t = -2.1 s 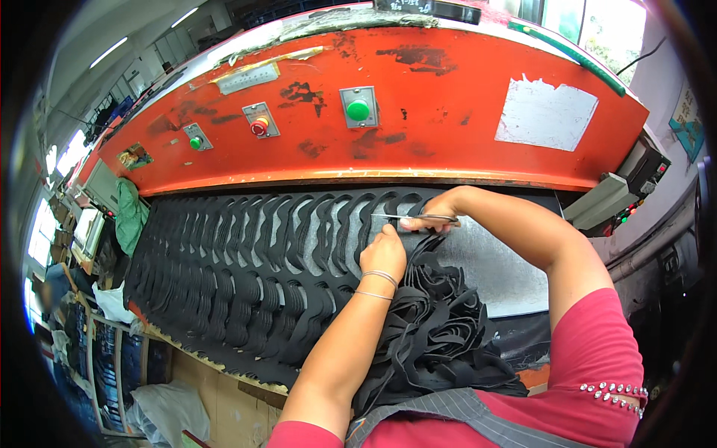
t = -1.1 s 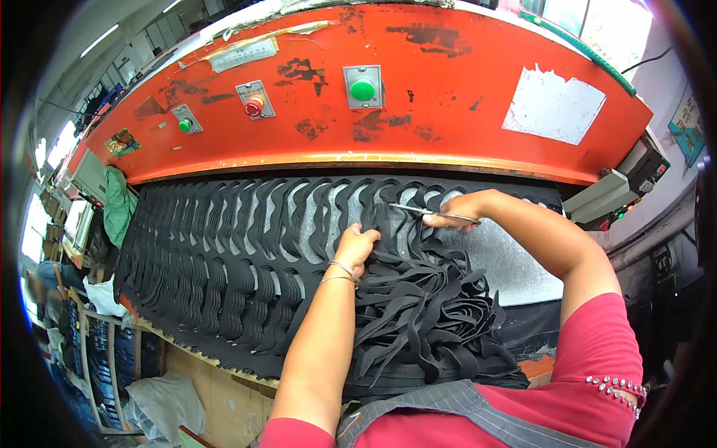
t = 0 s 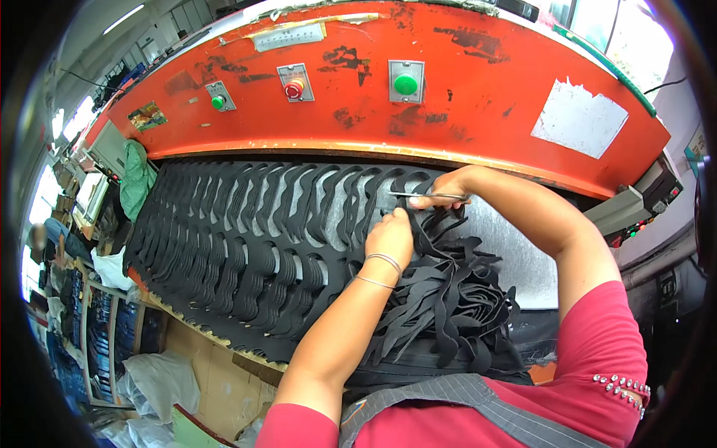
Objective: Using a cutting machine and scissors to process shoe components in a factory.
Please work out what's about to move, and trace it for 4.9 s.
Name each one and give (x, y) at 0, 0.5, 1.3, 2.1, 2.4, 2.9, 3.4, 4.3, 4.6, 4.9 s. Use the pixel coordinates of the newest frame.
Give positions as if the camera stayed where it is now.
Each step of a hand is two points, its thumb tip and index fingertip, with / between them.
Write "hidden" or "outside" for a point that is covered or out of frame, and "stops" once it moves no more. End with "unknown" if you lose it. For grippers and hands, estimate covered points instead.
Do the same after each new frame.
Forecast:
metal scissors: (426, 196) (428, 200) (429, 213) (489, 197) (411, 184) (405, 182) (409, 209) (378, 188) (372, 234) (414, 234)
black die-cut fabric sheet stack: (274, 249) (260, 244) (247, 235) (262, 244) (247, 240) (243, 239) (245, 238) (245, 238) (236, 235) (263, 242)
left hand: (400, 230)/(395, 223) (395, 228)/(394, 223) (390, 247)/(391, 237) (392, 214)/(386, 216) (368, 205)/(366, 202) (368, 211)/(364, 201) (367, 254)/(367, 243) (360, 337)/(368, 325) (328, 240)/(346, 229) (348, 200)/(336, 202)
right hand: (409, 204)/(444, 207) (422, 213)/(463, 208) (409, 217)/(446, 234) (481, 222)/(510, 197) (398, 181)/(434, 213) (388, 184)/(426, 204) (394, 211)/(433, 230) (361, 195)/(402, 209) (352, 241)/(382, 239) (405, 260)/(447, 242)

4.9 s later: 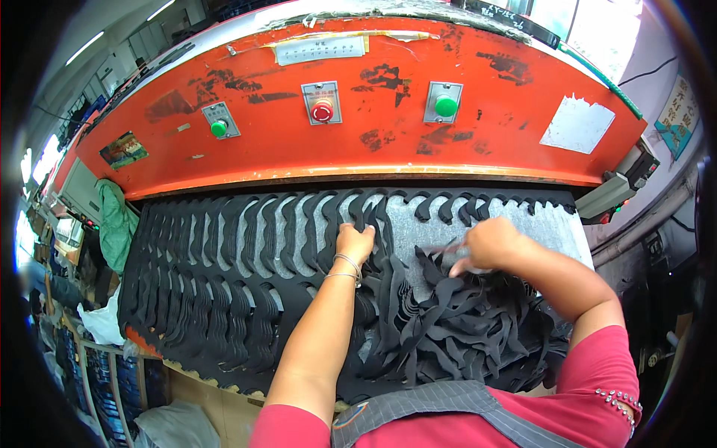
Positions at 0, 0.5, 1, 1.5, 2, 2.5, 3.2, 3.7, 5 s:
metal scissors: (454, 249) (393, 215) (403, 224) (405, 209) (354, 215) (363, 220) (370, 225) (358, 237) (368, 263)
black die-cut fabric sheet stack: (286, 282) (281, 284) (282, 285) (278, 285) (254, 276) (254, 280) (249, 280) (252, 281) (267, 280)
left hand: (370, 224)/(355, 227) (365, 229)/(356, 233) (374, 239)/(365, 241) (352, 225)/(345, 229) (329, 234)/(322, 230) (331, 242)/(328, 236) (327, 246)/(325, 239) (329, 288)/(327, 274) (297, 218)/(297, 223)
right hand: (453, 276)/(483, 251) (377, 222)/(411, 227) (394, 237)/(434, 234) (403, 231)/(424, 210) (334, 231)/(384, 229) (353, 234)/(393, 242) (351, 234)/(401, 245) (341, 251)/(380, 236) (352, 277)/(385, 267)

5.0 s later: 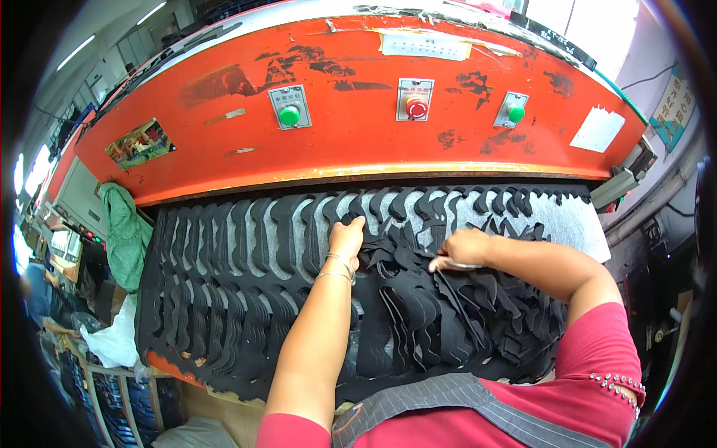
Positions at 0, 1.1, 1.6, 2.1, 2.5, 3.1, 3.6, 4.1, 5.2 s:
metal scissors: (439, 256) (374, 227) (367, 196) (386, 226) (365, 203) (337, 239) (331, 287) (358, 262) (305, 212)
black die-cut fabric sheet stack: (325, 286) (319, 295) (313, 285) (307, 290) (303, 285) (297, 290) (310, 295) (314, 291) (313, 286)
left hand: (356, 217)/(352, 223) (341, 252)/(361, 245) (349, 239)/(338, 243) (344, 235)/(323, 221) (326, 231)/(323, 235) (339, 291)/(338, 289) (301, 242)/(281, 231) (302, 271)/(276, 244) (291, 229)/(291, 230)
right hand: (429, 272)/(451, 260) (361, 243)/(391, 231) (353, 193)/(390, 221) (379, 245)/(407, 227) (353, 208)/(401, 225) (324, 245)/(365, 260) (326, 310)/(364, 295) (347, 286)/(377, 258) (288, 219)/(334, 229)

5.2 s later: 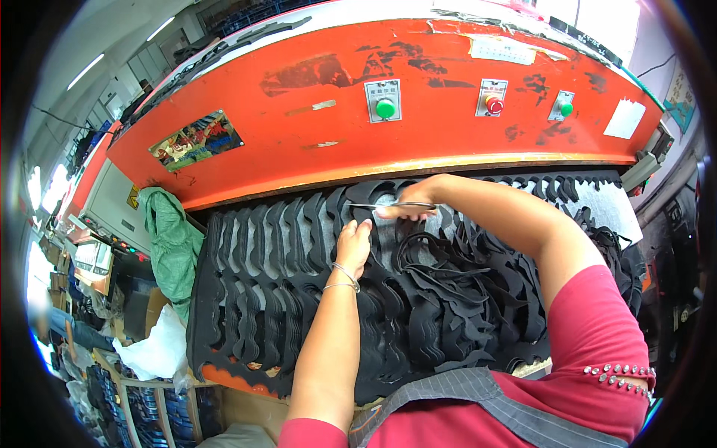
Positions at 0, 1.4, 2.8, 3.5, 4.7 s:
metal scissors: (388, 206) (385, 205) (361, 213) (373, 230) (331, 218)
black die-cut fabric sheet stack: (392, 280) (388, 278) (378, 281) (363, 292) (364, 285)
left hand: (368, 224)/(364, 226) (372, 246)/(372, 234) (357, 243)/(342, 240) (351, 253)/(338, 233) (323, 242)/(318, 247)
right hand: (376, 213)/(412, 221) (377, 215)/(415, 215) (351, 221)/(392, 222) (362, 239)/(399, 244) (313, 225)/(359, 228)

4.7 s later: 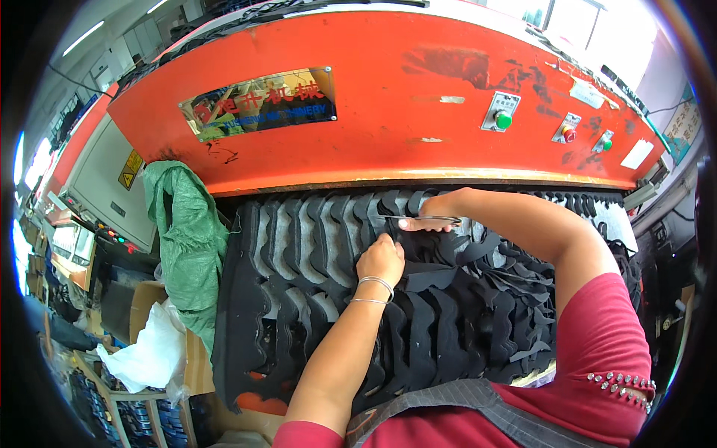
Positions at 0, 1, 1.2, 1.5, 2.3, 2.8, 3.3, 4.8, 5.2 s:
metal scissors: (414, 218) (423, 216) (408, 212) (415, 215) (407, 223) (389, 266) (427, 247) (382, 297) (405, 242)
black die-cut fabric sheet stack: (443, 289) (441, 282) (444, 283) (449, 284) (437, 286) (426, 293) (449, 289) (439, 301) (436, 293)
left hand: (398, 244)/(387, 248) (385, 236)/(369, 240) (387, 246)/(368, 244) (387, 252)/(372, 248) (377, 290)/(369, 282) (333, 228)/(338, 224) (365, 234)/(341, 225) (336, 226)/(309, 214) (333, 233)/(325, 232)
right hand: (398, 225)/(440, 231) (420, 232)/(433, 223) (404, 228)/(428, 221) (412, 233)/(429, 220) (401, 234)/(441, 236) (375, 274)/(406, 265) (427, 278)/(463, 250) (383, 327)/(418, 297) (391, 260)/(433, 247)

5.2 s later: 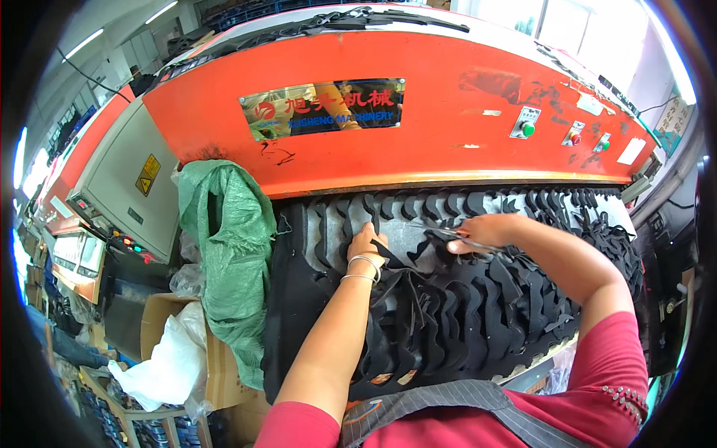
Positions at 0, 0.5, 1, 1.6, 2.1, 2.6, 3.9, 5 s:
metal scissors: (454, 234) (417, 217) (419, 240) (376, 212) (392, 234) (402, 215) (367, 220) (353, 282)
black die-cut fabric sheet stack: (476, 280) (470, 277) (469, 274) (467, 275) (468, 275) (453, 283) (461, 272) (451, 291)
left hand: (381, 232)/(370, 232) (380, 247)/(372, 240) (396, 278)/(394, 262) (359, 238)/(350, 241) (363, 257)/(357, 253) (340, 238)/(336, 239) (335, 248)/(325, 251) (299, 223)/(284, 225)
right hand: (449, 249)/(474, 238) (408, 218)/(439, 233) (414, 252)/(452, 247) (360, 221)/(404, 227) (382, 244)/(417, 239) (392, 224)/(412, 220) (357, 230)/(384, 236) (366, 303)/(382, 284)

